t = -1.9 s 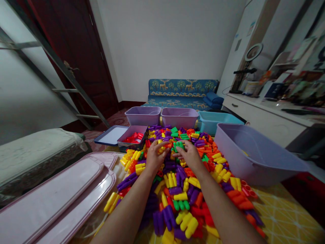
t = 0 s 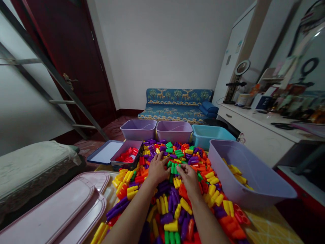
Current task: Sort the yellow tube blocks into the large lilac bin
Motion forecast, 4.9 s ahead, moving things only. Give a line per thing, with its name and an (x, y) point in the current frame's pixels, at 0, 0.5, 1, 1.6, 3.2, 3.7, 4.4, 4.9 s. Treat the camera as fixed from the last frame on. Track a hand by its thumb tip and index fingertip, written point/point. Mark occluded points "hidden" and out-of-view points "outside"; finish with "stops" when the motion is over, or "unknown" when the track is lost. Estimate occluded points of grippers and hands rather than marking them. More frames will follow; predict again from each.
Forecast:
green tube block: (175, 167) (181, 156) (202, 129) hidden hidden hidden hidden hidden
left hand: (170, 169)/(170, 157) (172, 168)/(171, 157) (172, 169)/(170, 158) (170, 163)/(168, 158) (166, 160)/(164, 154) (161, 154)/(168, 153) (162, 161)/(164, 152) (164, 160)/(167, 156)
right hand: (177, 165)/(178, 168) (183, 156)/(183, 151) (197, 128)/(206, 126) (176, 148)/(179, 153) (175, 162)/(177, 158) (172, 162)/(173, 154) (179, 159)/(179, 156) (175, 168)/(174, 162)

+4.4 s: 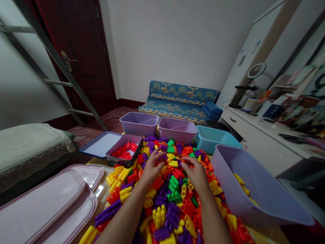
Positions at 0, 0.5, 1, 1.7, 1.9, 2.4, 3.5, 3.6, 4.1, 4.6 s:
red tube block: (178, 174) (175, 167) (168, 165) (138, 144) hidden hidden hidden hidden hidden hidden
left hand: (163, 162)/(166, 152) (166, 162)/(169, 157) (166, 163)/(167, 159) (139, 148)/(134, 144) (138, 149)/(134, 143) (163, 163)/(161, 166) (166, 162)/(168, 160) (162, 160)/(162, 156) (154, 161)/(149, 152) (150, 162)/(150, 159)
right hand: (182, 162)/(181, 159) (176, 171)/(175, 164) (175, 169)/(174, 155) (174, 169)/(174, 158) (174, 169)/(173, 159) (182, 164)/(180, 164) (174, 167)/(172, 161) (174, 168)/(172, 162) (172, 169)/(171, 164) (172, 169)/(170, 165)

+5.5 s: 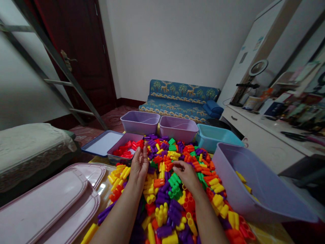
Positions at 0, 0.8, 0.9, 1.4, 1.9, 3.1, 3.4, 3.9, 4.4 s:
green tube block: (175, 180) (175, 180) (175, 180) (175, 180) (171, 173) (177, 169) (176, 166) (172, 164) (170, 163)
left hand: (141, 148)/(140, 145) (139, 146)/(144, 144) (148, 147)/(151, 144) (163, 161)/(164, 159) (162, 162)/(164, 160) (168, 163)/(169, 160) (172, 170)/(174, 161) (168, 162)/(172, 159) (167, 161)/(170, 159)
right hand: (174, 167)/(172, 164) (174, 167)/(172, 164) (174, 167)/(172, 164) (183, 180)/(183, 176) (175, 179)/(175, 163) (175, 169)/(177, 168) (175, 165)/(178, 165) (172, 167)/(172, 164) (170, 166)/(174, 172)

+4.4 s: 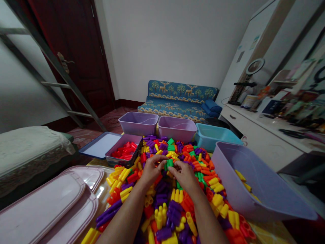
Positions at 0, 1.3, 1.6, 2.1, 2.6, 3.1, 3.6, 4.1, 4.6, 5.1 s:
yellow tube block: hidden hidden (174, 155) (172, 156) (171, 159) (210, 143) (239, 158) hidden hidden hidden
left hand: (166, 161)/(168, 160) (169, 169)/(167, 155) (170, 175)/(170, 155) (170, 172)/(170, 156) (169, 164)/(173, 160) (169, 164)/(171, 161) (169, 164)/(171, 161) (166, 162)/(167, 156) (171, 168)/(165, 160) (171, 183)/(169, 160)
right hand: (169, 167)/(173, 172) (183, 167)/(184, 158) (183, 173)/(177, 157) (182, 171)/(172, 162) (177, 170)/(171, 166) (200, 154)/(206, 145) (217, 158)/(239, 157) (200, 154)/(201, 150) (177, 174)/(184, 156) (179, 177)/(182, 154)

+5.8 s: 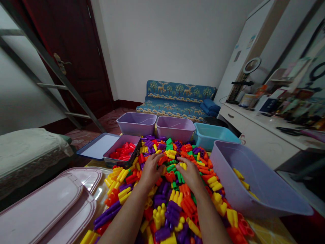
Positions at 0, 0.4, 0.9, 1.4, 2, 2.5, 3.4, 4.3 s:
yellow tube block: (183, 166) (185, 162) (174, 165) (207, 149) (231, 157) hidden hidden hidden
left hand: (163, 165)/(165, 155) (174, 170)/(173, 163) (167, 165)/(169, 161) (158, 159)/(159, 150) (163, 161)/(163, 149) (161, 161)/(163, 152) (164, 166)/(164, 156) (162, 157)/(163, 153)
right hand: (178, 164)/(177, 158) (179, 160)/(179, 159) (173, 166)/(171, 165) (207, 152)/(207, 149) (225, 156)/(229, 156) (214, 153)/(213, 148) (182, 165)/(180, 161) (167, 175)/(166, 160)

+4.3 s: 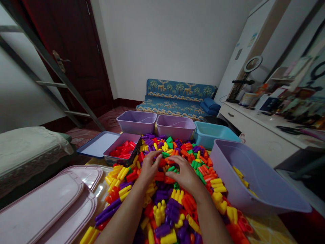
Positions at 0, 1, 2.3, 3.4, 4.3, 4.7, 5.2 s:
red tube block: (162, 163) (150, 158) (153, 163) hidden hidden hidden hidden
left hand: (162, 155)/(163, 152) (153, 159)/(146, 149) (154, 163)/(154, 162) (134, 147)/(136, 145) (168, 170)/(164, 155) (167, 163)/(166, 148) (155, 181)/(157, 164)
right hand: (168, 173)/(166, 158) (169, 168)/(168, 165) (169, 168)/(167, 163) (169, 168)/(167, 163) (173, 168)/(179, 158) (168, 167)/(170, 151) (183, 193)/(178, 173)

